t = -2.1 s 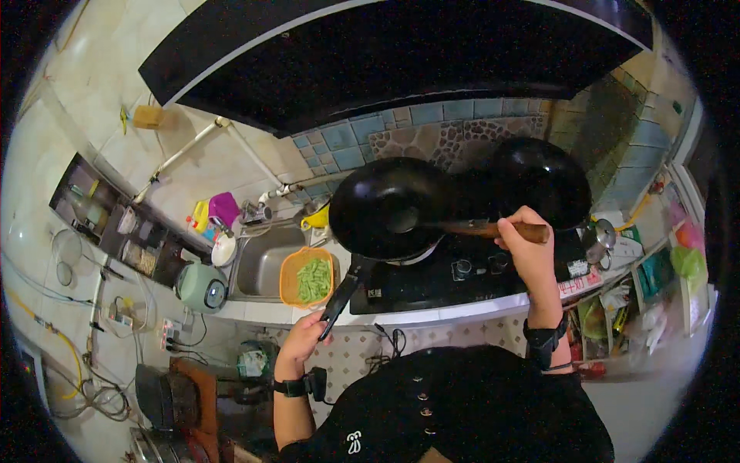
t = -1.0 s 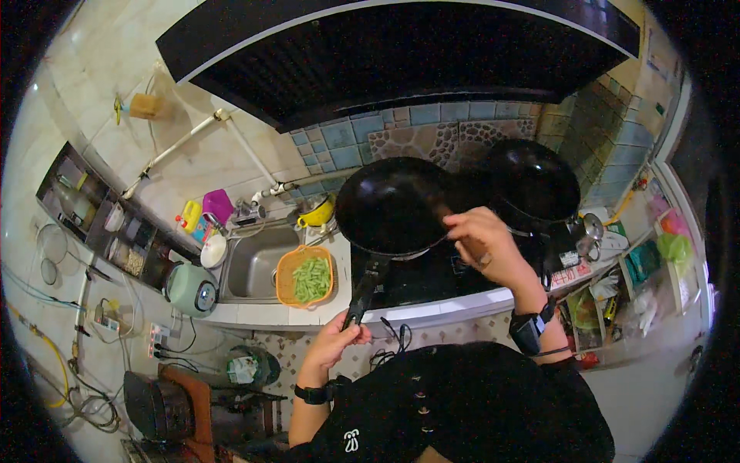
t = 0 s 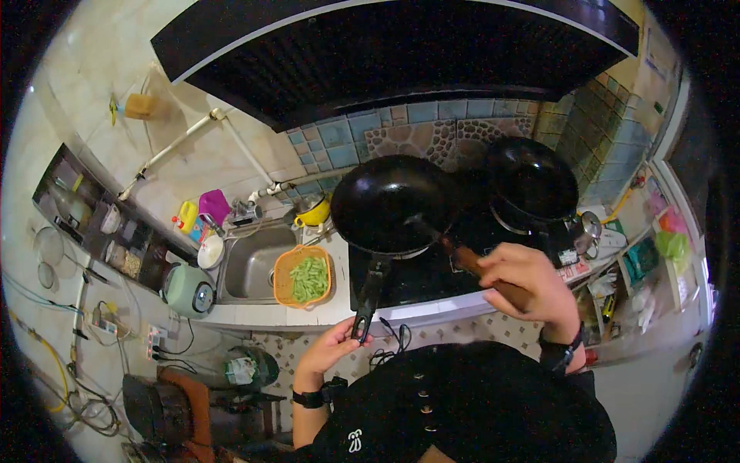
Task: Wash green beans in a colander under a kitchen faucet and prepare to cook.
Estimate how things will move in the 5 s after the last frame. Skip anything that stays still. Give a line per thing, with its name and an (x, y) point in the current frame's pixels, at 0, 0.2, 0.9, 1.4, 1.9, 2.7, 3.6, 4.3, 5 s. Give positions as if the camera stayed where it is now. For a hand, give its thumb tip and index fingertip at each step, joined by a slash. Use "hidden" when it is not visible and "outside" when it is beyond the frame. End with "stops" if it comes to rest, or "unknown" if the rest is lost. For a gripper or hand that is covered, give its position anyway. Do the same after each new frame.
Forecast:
metal spatula with wooden handle: (460, 253) (432, 230) (444, 248) (441, 239) (442, 233) (482, 252) (364, 263) (402, 263) (350, 253)
right hand: (487, 302)/(489, 281) (458, 285)/(460, 265) (490, 284)/(488, 266) (480, 276)/(483, 261) (476, 275)/(478, 257) (512, 280)/(516, 268) (482, 320)/(486, 285) (588, 267)/(590, 265) (587, 260)/(580, 263)

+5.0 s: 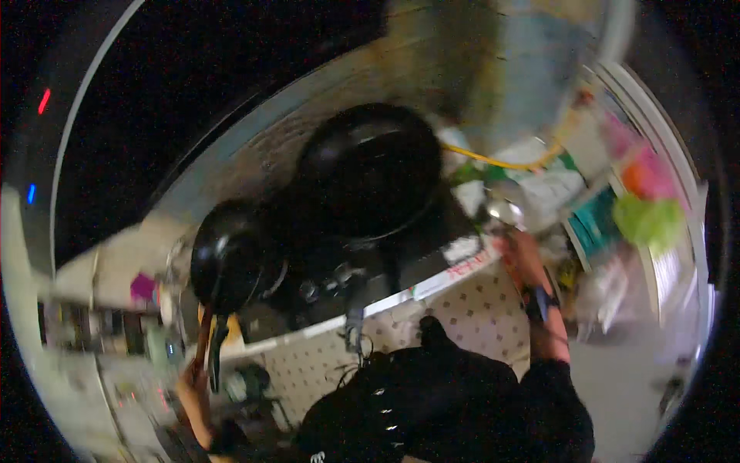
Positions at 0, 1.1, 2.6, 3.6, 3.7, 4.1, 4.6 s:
metal spatula with wooden handle: (208, 315) (172, 363) (194, 374) (202, 339) (202, 340) (206, 359) (219, 382)
stainless steel oil pot with spout: (503, 206) (288, 282) (242, 213) (527, 267) (534, 261) (528, 207) (509, 193)
left hand: (203, 376)/(194, 362) (178, 414)/(167, 405) (211, 444)/(197, 438) (188, 396)/(181, 386) (188, 396)/(181, 385) (212, 423)/(199, 416) (236, 425)/(223, 422)
right hand: (509, 234)/(503, 237) (305, 299)/(334, 315) (233, 211)/(263, 220) (553, 344)/(527, 354) (557, 330)/(534, 341) (551, 230)/(543, 251) (522, 208)/(510, 216)

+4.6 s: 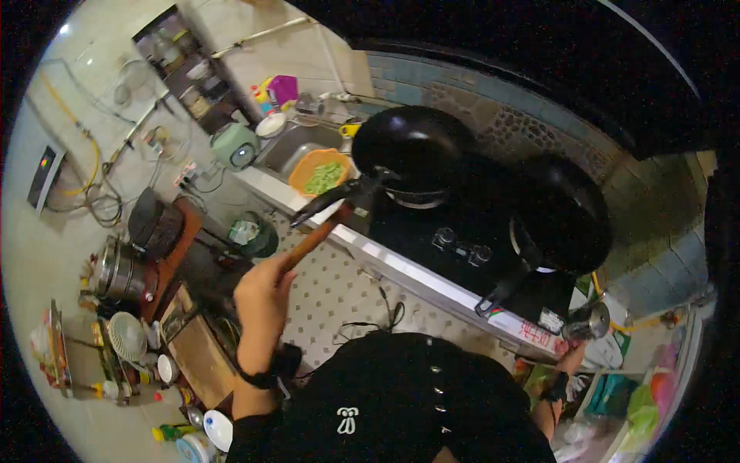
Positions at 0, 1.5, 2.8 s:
metal spatula with wooden handle: (332, 223) (475, 209) (448, 238)
left hand: (292, 273)/(284, 258) (327, 220)/(321, 205) (314, 195)/(319, 203)
right hand: (586, 339)/(575, 336) (457, 308)/(474, 295) (420, 329)/(438, 313)

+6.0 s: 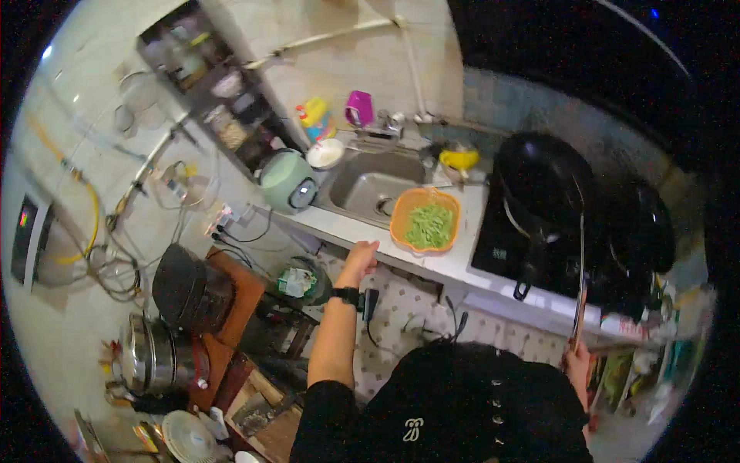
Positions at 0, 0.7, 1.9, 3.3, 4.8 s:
metal spatula with wooden handle: (582, 284) (591, 303) (582, 266) (568, 229) (570, 243)
orange colander of green beans: (424, 222) (408, 199) (369, 264) (339, 353) (362, 332)
left hand: (375, 241)/(372, 245) (402, 239)/(405, 238) (362, 285)/(364, 278) (349, 385)/(348, 371) (359, 369)/(359, 360)
right hand: (566, 350)/(567, 343) (560, 385)/(564, 373) (574, 341)/(576, 335) (543, 275)/(539, 264) (557, 279)/(553, 266)

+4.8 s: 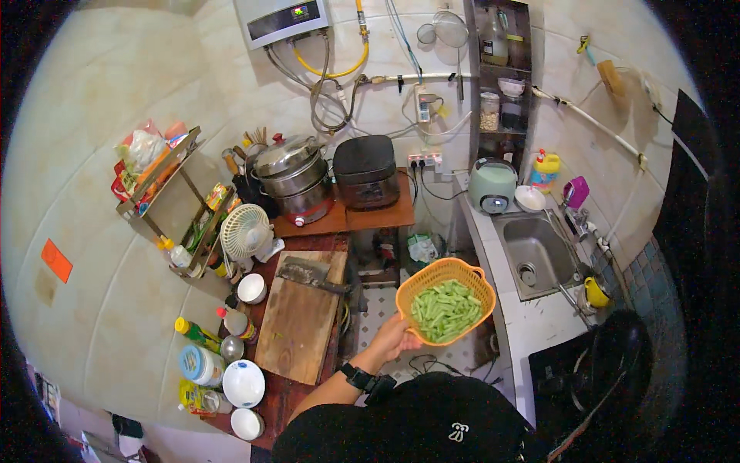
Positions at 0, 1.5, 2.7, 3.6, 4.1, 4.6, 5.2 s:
metal spatula with wooden handle: (584, 421) outside (559, 451) (561, 436) (558, 439) (562, 453) (569, 449)
orange colander of green beans: (445, 303) (521, 319) (517, 272) (473, 295) (479, 303) (546, 267) (568, 284)
left hand: (412, 320)/(418, 317) (498, 317)/(501, 327) (497, 270)/(501, 268) (444, 289)/(445, 294) (443, 301)/(446, 304) (507, 267)/(513, 270) (535, 282)/(541, 282)
right hand: (551, 432)/(558, 424) outside outside outside outside outside outside

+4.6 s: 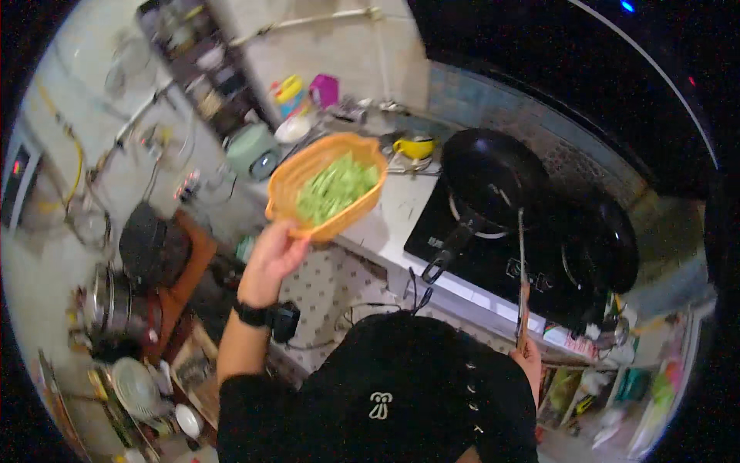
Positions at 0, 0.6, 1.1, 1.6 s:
orange colander of green beans: (328, 186) (355, 184) (366, 191) (414, 160)
left hand: (294, 223)/(302, 219) (322, 216)/(329, 208) (322, 223)/(328, 212) (372, 165)/(376, 145)
right hand: (509, 353)/(513, 339) (522, 349)/(526, 334) (516, 356)/(520, 339) (518, 351)/(526, 326)

